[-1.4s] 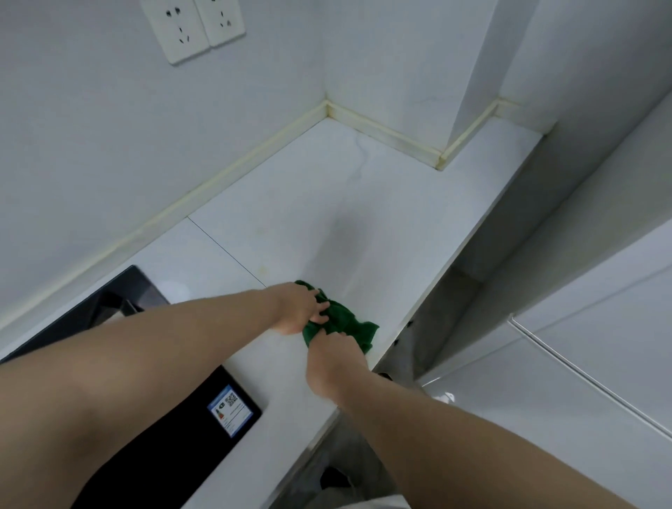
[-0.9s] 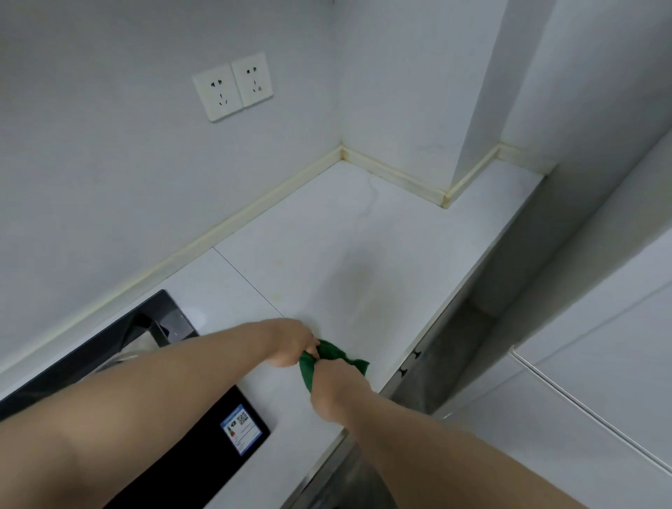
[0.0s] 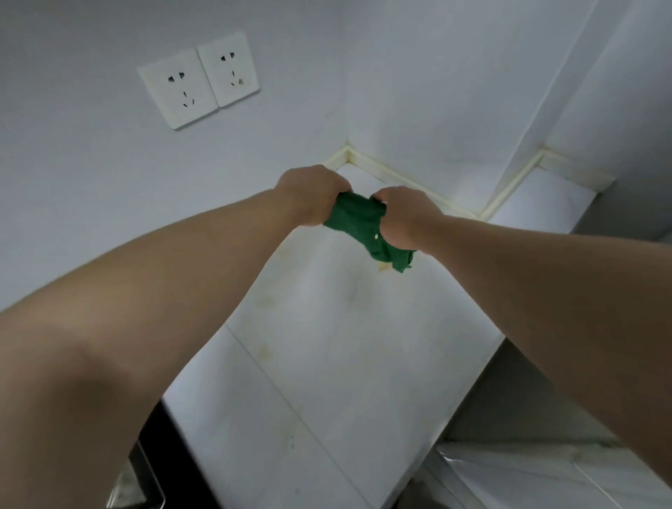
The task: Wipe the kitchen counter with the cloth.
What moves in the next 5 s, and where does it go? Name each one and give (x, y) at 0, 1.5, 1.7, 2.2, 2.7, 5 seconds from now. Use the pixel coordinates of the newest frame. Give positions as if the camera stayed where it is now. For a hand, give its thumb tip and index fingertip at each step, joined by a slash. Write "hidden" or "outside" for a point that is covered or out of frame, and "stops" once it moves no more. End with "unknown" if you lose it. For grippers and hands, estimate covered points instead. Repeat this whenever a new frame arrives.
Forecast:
green cloth: (363, 224) (358, 186) (352, 199) (373, 285) (375, 404) outside
left hand: (322, 194)/(344, 198) (343, 175)/(343, 182) (332, 200)/(329, 203) (344, 292)/(345, 290) (342, 394)/(350, 390) outside
right hand: (392, 216)/(371, 208) (364, 191)/(358, 177) (363, 210)/(348, 193) (382, 303)/(367, 274) (387, 440)/(371, 385) outside

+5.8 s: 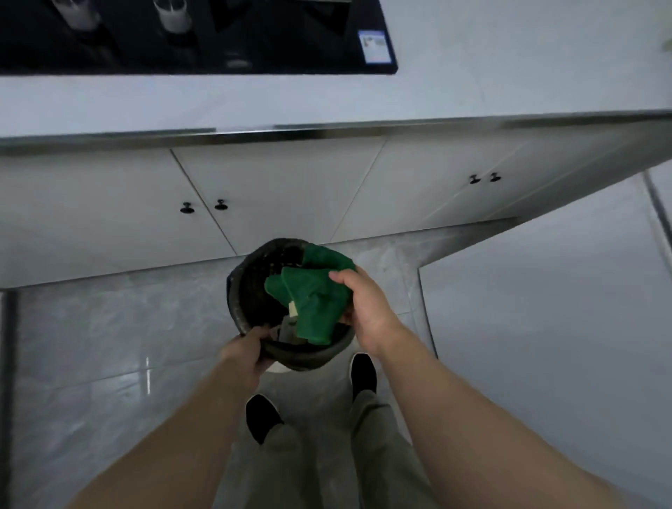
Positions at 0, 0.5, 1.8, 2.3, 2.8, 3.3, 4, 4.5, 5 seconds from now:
green cloth: (313, 292) (528, 194) (478, 84) (563, 95) (545, 62) (506, 116) (494, 168) (512, 117) (541, 93)
trash bin with black liner: (291, 306) (421, 244) (461, 215) (467, 213) (462, 214) (460, 212) (454, 213) (462, 212) (464, 211)
left hand: (269, 332)/(271, 334) (381, 233)/(387, 255) (426, 202)/(446, 216) (439, 198)/(450, 215) (431, 207)/(439, 222) (421, 202)/(429, 217) (410, 203)/(417, 219) (415, 204)/(424, 220) (433, 216)/(426, 225)
right hand: (330, 276)/(326, 266) (580, 167)/(550, 160) (484, 91)/(457, 86) (582, 56)/(541, 44) (541, 80)/(525, 70) (520, 51)/(514, 75) (484, 133)/(448, 150) (532, 71)/(490, 88) (563, 53)/(521, 48)

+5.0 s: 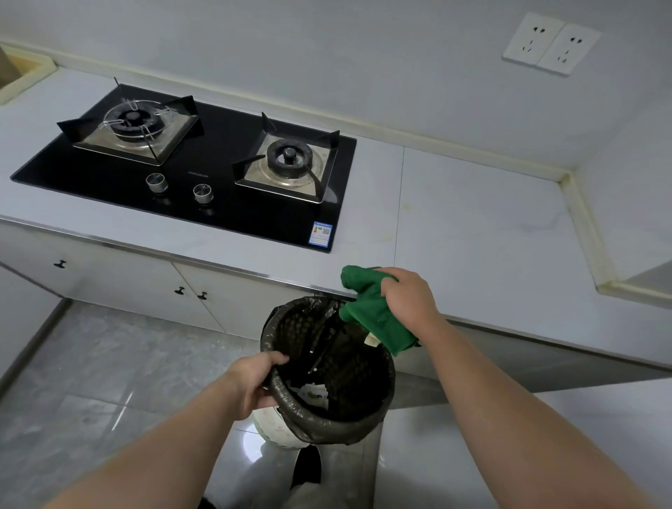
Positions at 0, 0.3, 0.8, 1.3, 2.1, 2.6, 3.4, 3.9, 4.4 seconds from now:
green cloth: (374, 307) (340, 361) (330, 407) (333, 409) (350, 381) (398, 267) (563, 173) (550, 188) (514, 176)
trash bin with black liner: (327, 370) (305, 371) (309, 404) (324, 404) (318, 392) stops
left hand: (287, 366)/(288, 370) (263, 393)/(267, 387) (287, 418)/(289, 416) (307, 406)/(296, 414) (349, 361)/(367, 318) (379, 212)/(398, 218) (473, 154)/(486, 148) (480, 171)/(493, 168) (425, 143)/(439, 142)
right hand: (389, 287)/(366, 275) (357, 342)/(338, 324) (343, 401)/(343, 382) (344, 408)/(347, 390) (369, 362)/(364, 347) (408, 231)/(401, 230) (556, 183)/(572, 180) (535, 194)/(546, 191) (501, 177)/(508, 174)

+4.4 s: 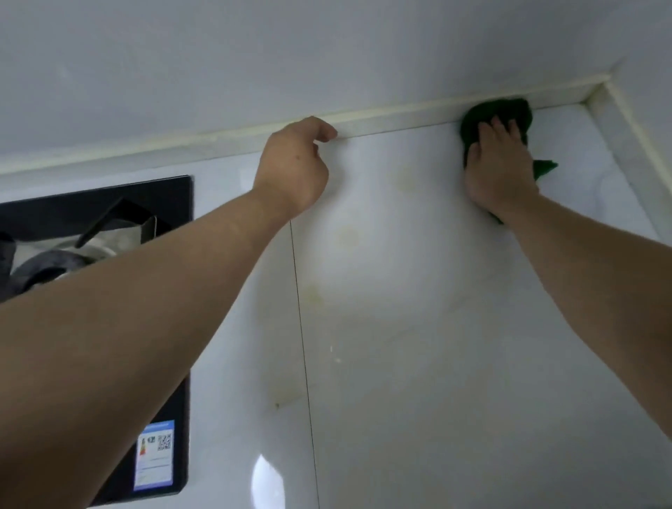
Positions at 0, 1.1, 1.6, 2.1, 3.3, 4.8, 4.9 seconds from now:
green cloth: (498, 131) (218, 170) (231, 246) (241, 385) outside outside (274, 417)
left hand: (300, 152)/(330, 134) (187, 206)/(209, 171) (195, 286)/(204, 255) (197, 434)/(212, 395) outside outside/(80, 434) (156, 444)/(161, 368)
right hand: (475, 144)/(486, 126) (219, 195)/(210, 189) (239, 275)/(222, 265) (253, 419)/(228, 395) outside outside/(227, 484) (338, 421)/(310, 370)

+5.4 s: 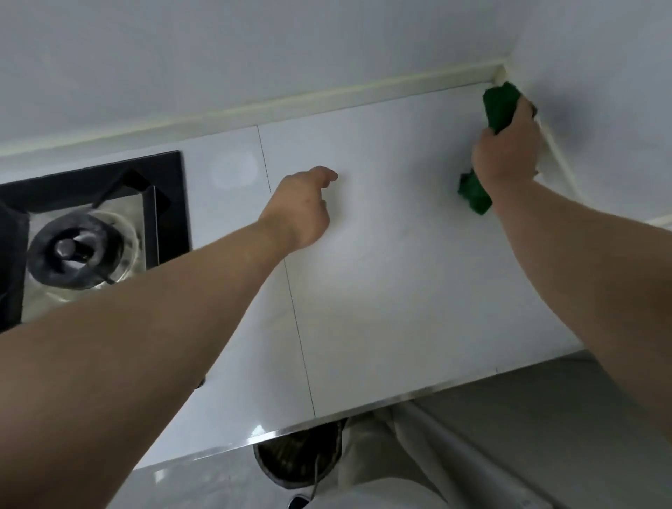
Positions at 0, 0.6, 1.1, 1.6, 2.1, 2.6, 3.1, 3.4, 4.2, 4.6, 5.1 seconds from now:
green cloth: (496, 131) (383, 114) (288, 221) (261, 380) (287, 440) (524, 243) (401, 190) (257, 323) (493, 296) (593, 283) (391, 346)
left hand: (312, 198)/(330, 174) (255, 191)/(276, 171) (239, 260)/(265, 224) (234, 416)/(243, 403) (228, 381)/(242, 369) (399, 273)/(417, 253) (284, 275)/(307, 248) (229, 350)/(245, 322) (349, 368)/(383, 335) (360, 310)/(394, 285) (212, 379)/(248, 341)
right hand: (494, 132)/(522, 100) (368, 131)/(379, 107) (293, 256)/(285, 227) (261, 432)/(249, 397) (263, 420)/(259, 410) (540, 223)/(551, 209) (384, 206)/(400, 181) (245, 365)/(238, 323) (527, 274)/(539, 249) (556, 281)/(587, 268) (368, 367)/(385, 335)

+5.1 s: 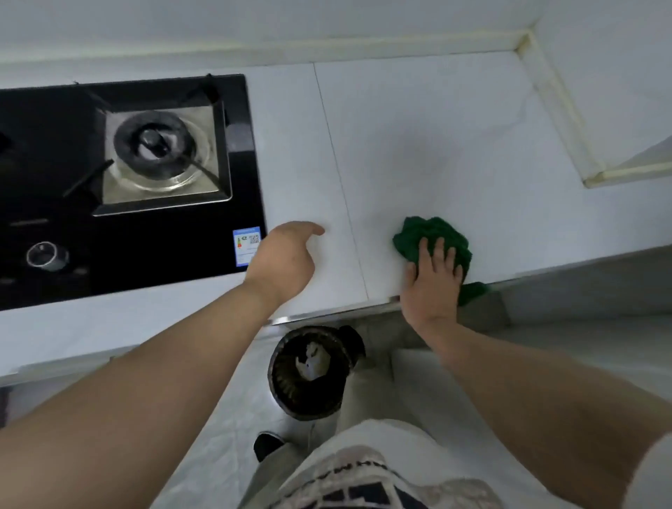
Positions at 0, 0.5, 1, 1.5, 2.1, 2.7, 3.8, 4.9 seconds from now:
green cloth: (433, 248) (231, 339) (279, 415) (252, 437) outside hidden hidden hidden
left hand: (288, 250)/(317, 225) (169, 386)/(195, 340) (247, 427)/(254, 384) (223, 485)/(202, 428) outside unknown
right hand: (412, 264)/(426, 241) (244, 366)/(226, 337) (295, 410)/(270, 389) (275, 443)/(234, 416) outside unknown

